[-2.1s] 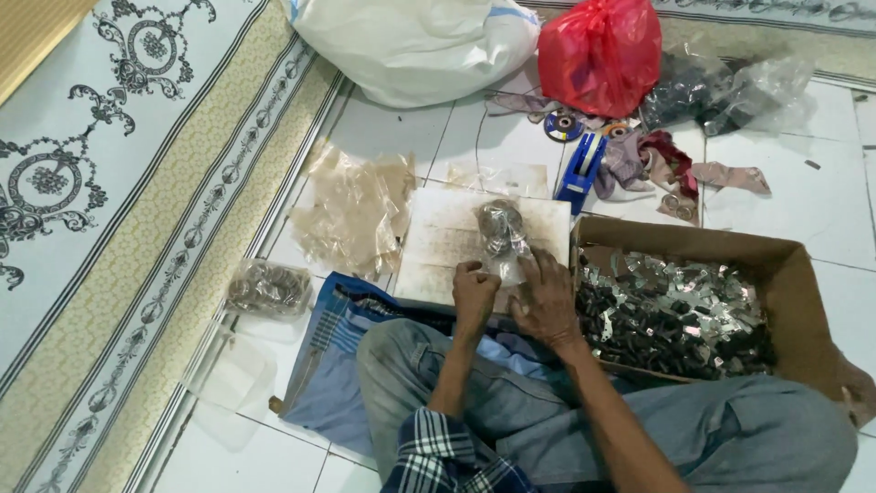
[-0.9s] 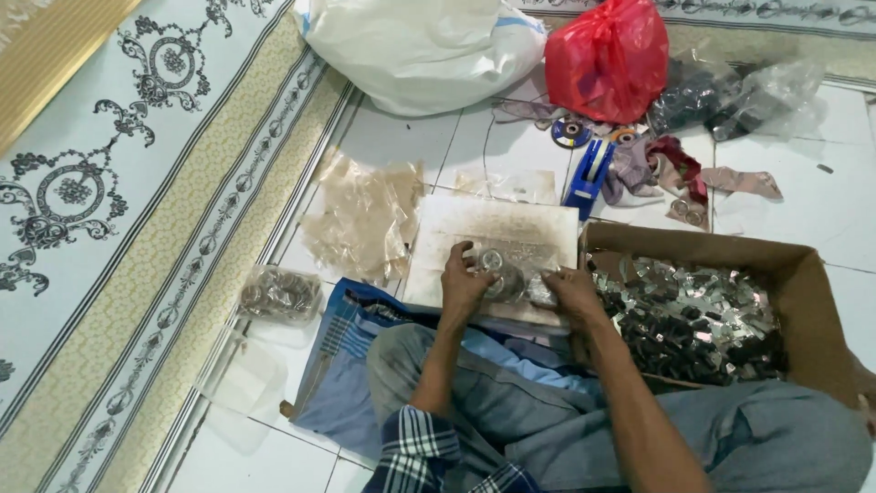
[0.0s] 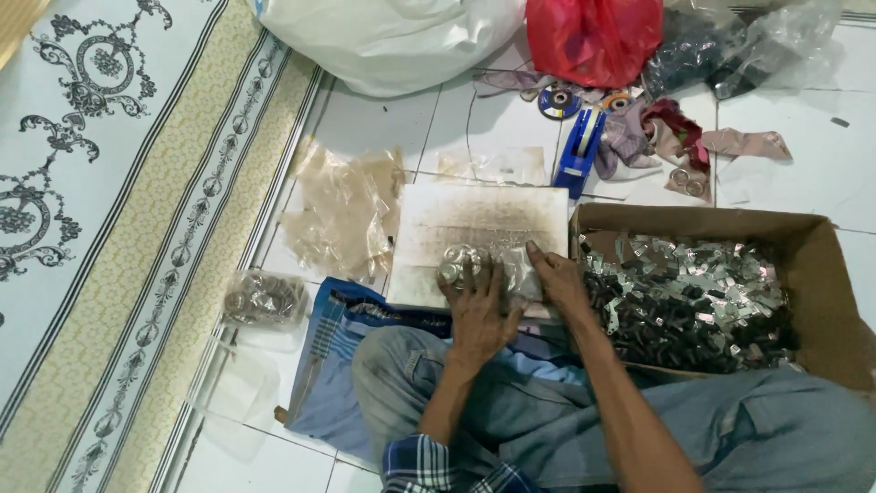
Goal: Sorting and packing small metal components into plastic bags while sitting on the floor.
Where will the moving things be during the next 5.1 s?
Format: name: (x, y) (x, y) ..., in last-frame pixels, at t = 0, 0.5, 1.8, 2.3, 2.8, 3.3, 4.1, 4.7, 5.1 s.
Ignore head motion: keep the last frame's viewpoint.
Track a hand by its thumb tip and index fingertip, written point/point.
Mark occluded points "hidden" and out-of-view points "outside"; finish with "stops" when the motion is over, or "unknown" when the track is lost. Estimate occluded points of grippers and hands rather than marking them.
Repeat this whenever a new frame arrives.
clear plastic bag of metal rings: (486, 271) (490, 268) (502, 269) (514, 265) (404, 260) (315, 305) (266, 315) stops
left hand: (524, 305)/(500, 262) (475, 277)/(448, 273) (464, 272)/(442, 258) (471, 267)/(462, 265) (348, 267)/(349, 259) (271, 316)/(268, 311) (379, 297)/(380, 288) (508, 301)/(492, 280) (509, 303)/(491, 279)
right hand: (529, 247)/(533, 275) (508, 278)/(522, 269) (537, 257)/(547, 278) (554, 257)/(558, 267) (442, 245)/(442, 241) (338, 301)/(341, 290) (475, 298)/(475, 285) (553, 343)/(542, 327) (551, 337)/(545, 330)

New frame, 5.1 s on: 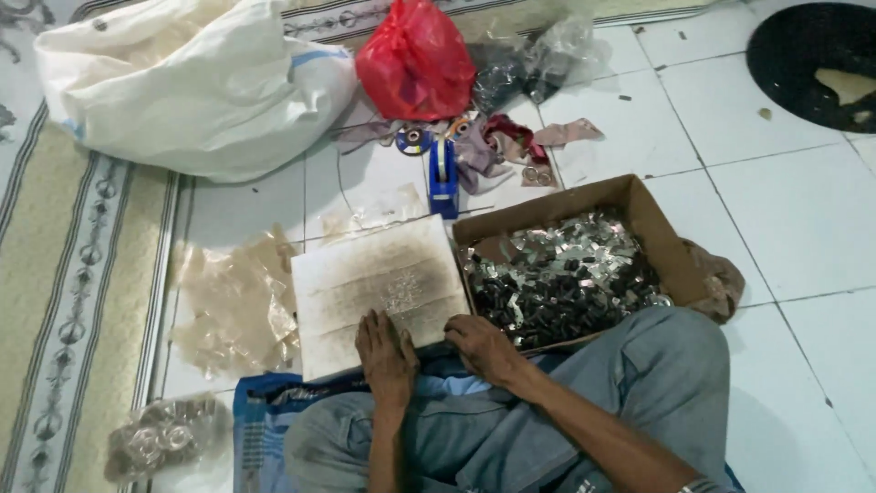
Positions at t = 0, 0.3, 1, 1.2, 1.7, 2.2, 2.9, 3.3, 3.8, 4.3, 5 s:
left hand: (406, 326)/(383, 309) (421, 329)/(412, 318) (431, 329)/(427, 322) (430, 328)/(430, 324) (432, 329)/(429, 321) (432, 329)/(428, 323) (415, 328)/(414, 328) (433, 334)/(435, 326) (515, 294)/(519, 287) (546, 310)/(541, 289) (544, 312)/(535, 286)
right hand: (457, 343)/(450, 339) (459, 322)/(449, 314) (475, 297)/(427, 323) (478, 294)/(429, 322) (473, 297)/(431, 319) (457, 319)/(436, 319) (461, 309)/(444, 327) (457, 320)/(450, 313) (557, 239)/(559, 232) (580, 254)/(580, 233) (573, 238)/(576, 244)

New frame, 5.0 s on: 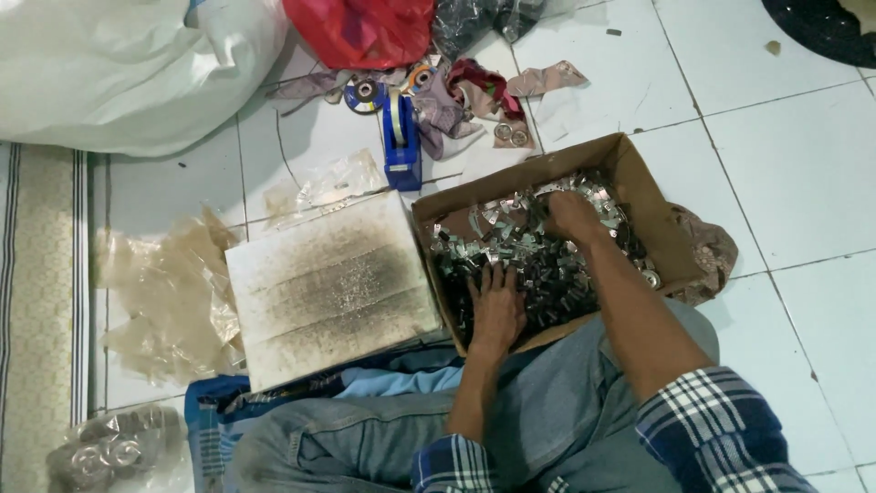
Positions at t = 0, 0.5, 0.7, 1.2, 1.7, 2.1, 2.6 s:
left hand: (522, 300)/(512, 271) (516, 295)/(509, 268) (518, 293)/(509, 269) (522, 302)/(510, 274) (521, 299)/(512, 272) (522, 304)/(513, 271) (502, 225)/(522, 230)
right hand: (556, 211)/(560, 217) (484, 229)/(476, 223) (559, 208)/(563, 207) (582, 211)/(565, 190) (568, 196)/(565, 196) (559, 194)/(565, 198) (546, 212)/(541, 200)

